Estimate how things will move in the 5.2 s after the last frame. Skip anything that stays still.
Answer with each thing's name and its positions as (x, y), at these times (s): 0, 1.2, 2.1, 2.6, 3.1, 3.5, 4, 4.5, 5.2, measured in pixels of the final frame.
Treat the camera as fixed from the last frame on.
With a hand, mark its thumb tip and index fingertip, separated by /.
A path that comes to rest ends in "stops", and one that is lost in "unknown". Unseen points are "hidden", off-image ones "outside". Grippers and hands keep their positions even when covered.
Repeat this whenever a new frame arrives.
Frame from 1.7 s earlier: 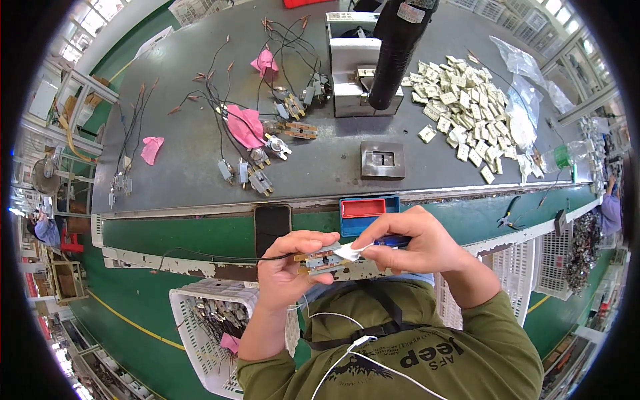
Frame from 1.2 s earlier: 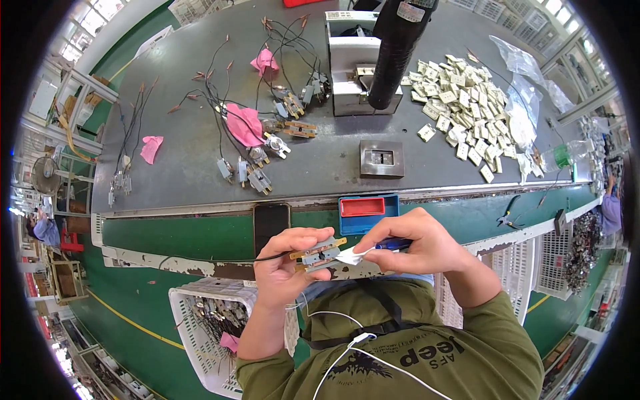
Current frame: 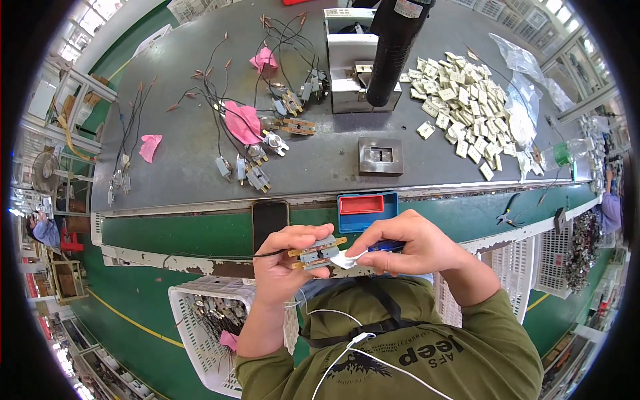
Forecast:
metal and ceramic switch assembly with black wire: hidden (317, 255) (318, 253) (324, 257) (222, 311) hidden hidden hidden hidden
small folded white wipe: (345, 260) (349, 257) (347, 258) (364, 252) (390, 209) (366, 225) (363, 232) (371, 219) (367, 207)
blue-handled screwdriver: (386, 246) (390, 241) (386, 243) (395, 238) (397, 231) (398, 226) (387, 231) (401, 208) (399, 206)
right hand: (365, 260)/(356, 255) (368, 260)/(358, 254) (368, 257)/(358, 253) (382, 245)/(375, 240) (398, 209)/(396, 206) (379, 234)/(373, 214) (376, 244)/(360, 203) (383, 211)/(370, 192) (375, 206)/(369, 201)

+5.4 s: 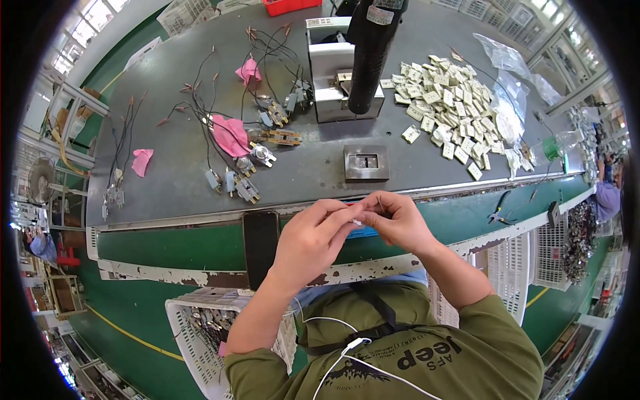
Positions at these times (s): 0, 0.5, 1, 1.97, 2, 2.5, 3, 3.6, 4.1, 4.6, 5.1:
small folded white wipe: (357, 220) (354, 214) (358, 223) (354, 212) (354, 212) (349, 212) (364, 239) (536, 159) hidden hidden hidden
clear plastic bag of white wipes: (509, 123) (509, 123) (509, 123) (509, 123) (509, 123) (509, 123) (509, 123) (509, 123) (505, 117) (526, 99) (372, 207)
left hand: (351, 225)/(354, 210) (342, 223)/(350, 213) (344, 232)/(356, 217) (340, 220)/(342, 212) (340, 220)/(342, 212) (344, 218)/(341, 212) (354, 249)/(354, 238) (345, 252)/(345, 242) (354, 261)/(354, 250) (353, 265)/(354, 253) (277, 250)/(319, 189)
right hand: (361, 215)/(357, 212) (357, 220)/(353, 215) (360, 221)/(356, 220) (364, 218)/(369, 209) (365, 218)/(369, 209) (362, 219)/(363, 210) (374, 246)/(370, 233) (533, 170)/(540, 167) (503, 132)/(514, 125) (543, 110)/(536, 114) (417, 210)/(408, 207)

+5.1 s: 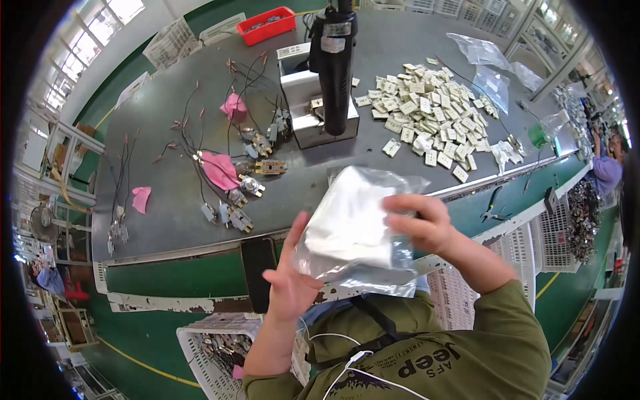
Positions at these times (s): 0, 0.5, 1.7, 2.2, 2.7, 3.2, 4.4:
clear plastic bag of white wipes: (352, 226) (308, 217) (328, 213) (329, 206) (330, 199) (329, 201) (327, 204)
left hand: (264, 275)/(303, 213) (284, 246)/(260, 211) (316, 255)/(317, 242) (303, 242)/(311, 225) (317, 232)/(304, 218) (308, 229)/(306, 225) (306, 220)/(303, 217)
right hand: (398, 223)/(387, 221) (393, 207)/(384, 180) (361, 208)/(351, 209) (353, 211)/(350, 207) (351, 215)/(354, 200) (349, 220)/(355, 198) (348, 220)/(351, 201)

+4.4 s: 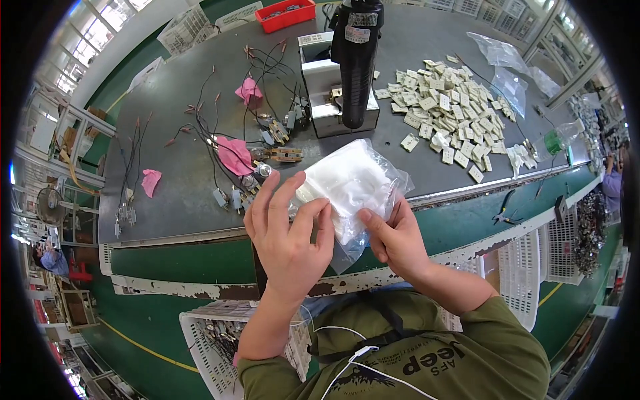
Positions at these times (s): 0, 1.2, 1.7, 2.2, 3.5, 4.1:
clear plastic bag of white wipes: (348, 194) (350, 193) (380, 179) (489, 114) (483, 113) (483, 113)
white square cloth wipe: hidden (331, 205) (290, 270) (311, 245) (340, 239) (315, 240)
left hand: (323, 210)/(321, 207) (314, 217)/(313, 212) (263, 265)/(261, 254) (299, 223)/(298, 222) (320, 230)/(321, 227) (321, 232)/(315, 228)
right hand: (365, 212)/(369, 194) (369, 208)/(371, 193) (408, 187)/(403, 184) (478, 154)/(481, 142) (355, 214)/(358, 229) (331, 249)/(318, 216)

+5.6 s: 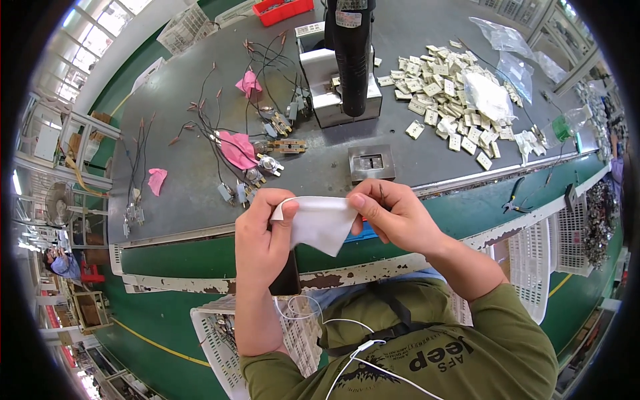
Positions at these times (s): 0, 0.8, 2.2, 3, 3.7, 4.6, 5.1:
blue-handled screwdriver: hidden (329, 261) (342, 241) hidden hidden (353, 240) (353, 227)
white square cloth wipe: (320, 221) (281, 216) (323, 224) (312, 236) (325, 214) (325, 228) (319, 221)
left hand: (296, 204)/(291, 203) (279, 211)/(281, 201) (313, 234)/(309, 220) (289, 222)/(283, 217) (334, 245)/(324, 218) (314, 226)/(311, 216) (313, 218)/(308, 212)
right hand: (354, 198)/(348, 208) (321, 266)/(297, 258) (327, 244)/(318, 223) (330, 244)/(301, 210) (336, 213)/(329, 202) (332, 224)/(326, 217) (329, 241)/(326, 214)

